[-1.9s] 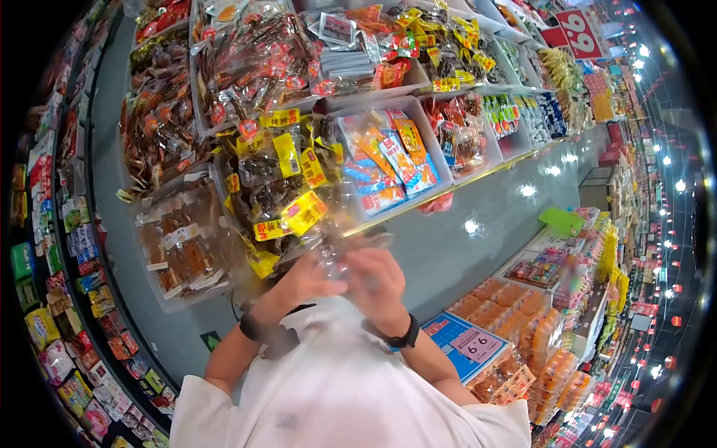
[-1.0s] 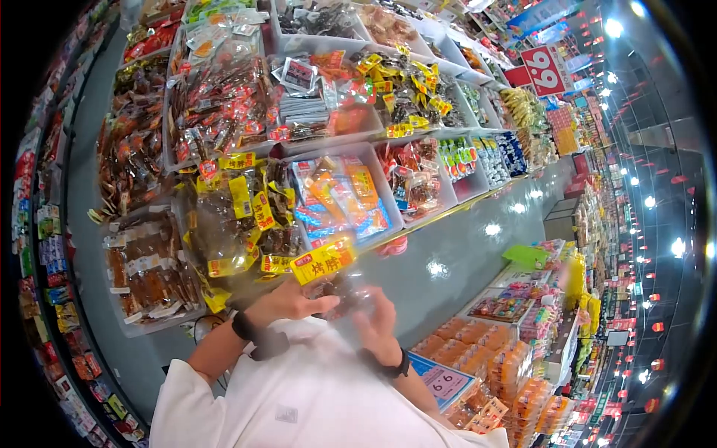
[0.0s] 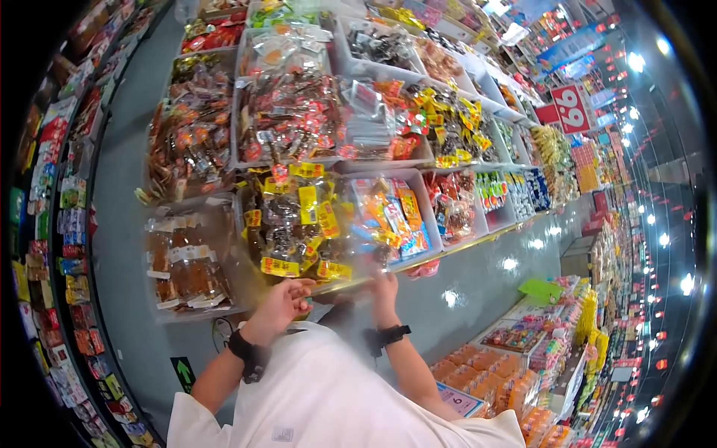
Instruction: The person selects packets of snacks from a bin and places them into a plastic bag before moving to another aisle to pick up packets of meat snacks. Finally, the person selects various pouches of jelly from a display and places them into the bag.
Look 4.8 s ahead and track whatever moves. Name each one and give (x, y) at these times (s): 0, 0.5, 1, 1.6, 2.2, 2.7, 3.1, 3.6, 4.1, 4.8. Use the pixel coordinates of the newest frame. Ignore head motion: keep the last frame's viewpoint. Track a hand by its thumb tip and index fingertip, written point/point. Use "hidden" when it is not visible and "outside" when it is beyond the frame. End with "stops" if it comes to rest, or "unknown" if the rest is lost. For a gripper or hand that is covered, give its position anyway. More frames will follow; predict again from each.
yellow-labelled meat snack packet: (356, 274) (323, 291) (349, 279) (381, 247) stops
yellow-labelled meat snack packet: hidden hidden hidden hidden hidden (330, 227) (370, 263) (336, 278) (391, 226) (372, 223)
left hand: (296, 282)/(310, 282) (286, 297)/(301, 295) (332, 280)/(346, 286) (377, 282)/(383, 277) (325, 287)/(331, 278) (287, 286)/(300, 280) (325, 283)/(331, 273) (323, 295)/(328, 286) (315, 280)/(325, 274) (238, 275)/(241, 263)
right hand: (377, 267)/(378, 265) (346, 278)/(347, 275) (368, 289)/(369, 289) (393, 284)/(385, 281) (357, 277)/(356, 273) (336, 231)/(333, 230) (387, 264)/(382, 259) (342, 288)/(338, 278) (396, 236)/(397, 232) (292, 270)/(285, 282)

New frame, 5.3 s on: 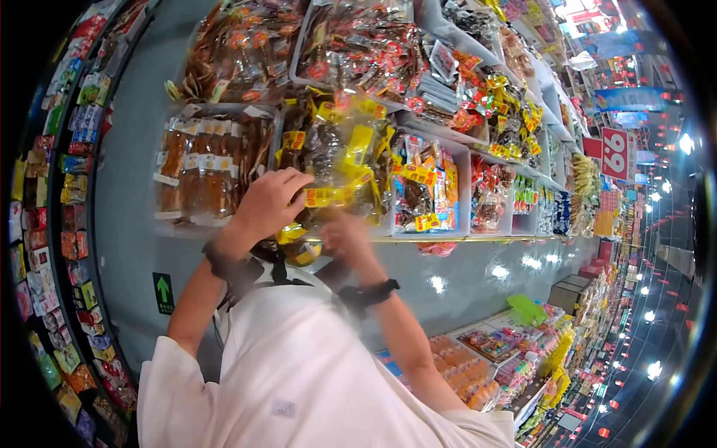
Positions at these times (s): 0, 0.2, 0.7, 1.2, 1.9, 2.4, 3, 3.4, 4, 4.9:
yellow-labelled meat snack packet: (325, 202) (325, 202) (325, 202) (327, 205) (330, 209) (365, 248) (389, 234) (449, 201) hidden hidden
left hand: (303, 195)/(310, 178) (307, 190)/(311, 175) (328, 129)/(338, 131) (423, 103)/(439, 108) (305, 212)/(310, 196) (353, 243)/(359, 210) (378, 241)/(371, 231) (352, 198)/(349, 177) (352, 194)/(354, 182) (295, 191)/(295, 183)
right hand: (334, 205)/(321, 217) (335, 199)/(325, 209) (339, 258)/(335, 250) (358, 256)/(357, 248) (336, 215)/(327, 220) (373, 250)/(367, 245) (387, 246)/(384, 238) (445, 218)/(443, 216) (415, 253)/(414, 244) (330, 233)/(325, 225)

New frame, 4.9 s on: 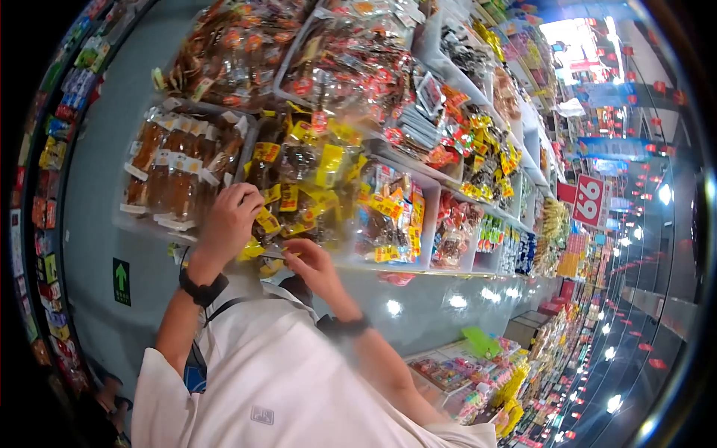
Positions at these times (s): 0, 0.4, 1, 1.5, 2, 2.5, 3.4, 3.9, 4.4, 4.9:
yellow-labelled meat snack packet: (264, 221) (364, 247) (409, 232) (414, 228) (414, 228) (414, 228) hidden hidden hidden hidden
yellow-labelled meat snack packet: hidden hidden (251, 246) (265, 237) (336, 263) hidden hidden (321, 256) stops
left hand: (257, 210)/(259, 202) (335, 234)/(336, 226) (246, 258)/(248, 231) (261, 242)/(260, 236) (336, 270)/(348, 256) (256, 249)/(262, 226) (290, 286)/(299, 276) (352, 341)/(356, 335) (309, 301)/(311, 294) (320, 271)/(324, 270)
right hand: (288, 255)/(284, 246) (331, 262)/(341, 238) (406, 241)/(398, 236) (373, 270)/(367, 261) (335, 273)/(335, 264) (313, 277)/(313, 273) (316, 331)/(313, 330) (323, 338)/(320, 338) (335, 319)/(331, 318) (334, 322)/(331, 322)

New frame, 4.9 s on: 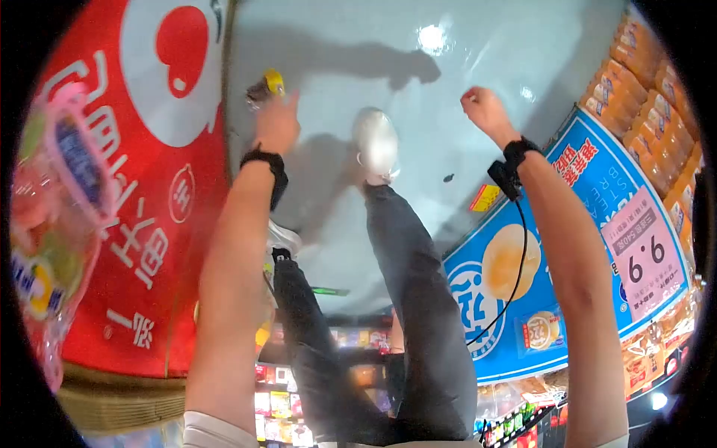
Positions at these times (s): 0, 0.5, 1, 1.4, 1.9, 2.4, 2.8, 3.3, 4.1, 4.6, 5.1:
yellow-labelled meat snack packet: (267, 87) (261, 94) (363, 245) (274, 436) outside (111, 441) outside stops
yellow-labelled meat snack packet: hidden hidden hidden hidden hidden (205, 447) outside outside (113, 433) stops
left hand: (289, 115)/(295, 93) (285, 108)/(278, 96) (365, 272)/(366, 256) outside outside outside/(196, 441) outside outside outside/(190, 445) outside/(187, 445) outside
right hand: (462, 99)/(461, 99) (384, 127)/(386, 127) (407, 242)/(421, 186) (310, 417)/(299, 398) outside unknown

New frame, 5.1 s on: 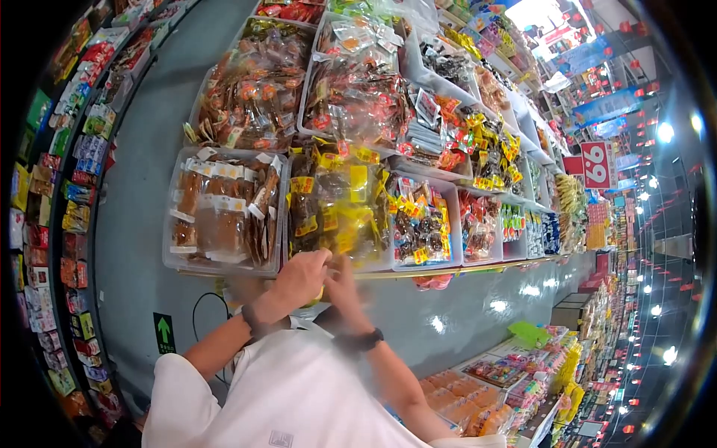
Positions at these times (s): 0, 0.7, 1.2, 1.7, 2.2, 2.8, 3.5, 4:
yellow-labelled meat snack packet: (327, 267) (323, 257) (305, 232) (299, 239) (301, 239) (308, 238) (301, 236) (301, 236)
yellow-labelled meat snack packet: hidden hidden hidden hidden (441, 236) (443, 260) (377, 266) (323, 252)
left hand: (325, 267)/(326, 259) (313, 270)/(305, 263) (300, 247)/(287, 228) (291, 247)/(283, 231) (294, 249)/(286, 235) (313, 237)/(295, 206) (362, 264)/(358, 254) (312, 252)/(313, 245)
right hand: (319, 272)/(336, 250) (309, 284)/(313, 275) (397, 274)/(402, 262) (437, 243)/(459, 239) (435, 233)/(444, 228) (457, 270)/(462, 265) (388, 286)/(393, 266) (336, 270)/(340, 240)

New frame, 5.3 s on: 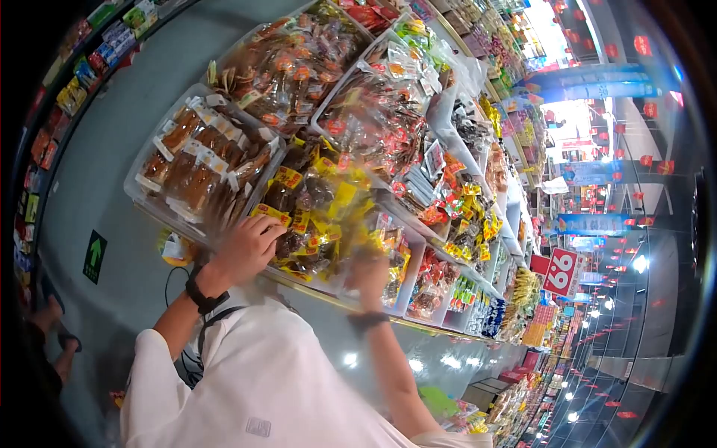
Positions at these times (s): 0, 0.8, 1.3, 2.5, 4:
yellow-labelled meat snack packet: hidden (301, 274) (319, 308) (346, 273) (377, 274)
left hand: (273, 244)/(282, 231) (304, 274)/(304, 271) (321, 303)/(321, 295) (322, 288)/(322, 276) (370, 284)/(359, 282)
right hand: (362, 257)/(373, 251) (281, 308)/(287, 300) (300, 327)/(306, 320) (334, 286)/(339, 283) (389, 297)/(389, 285)

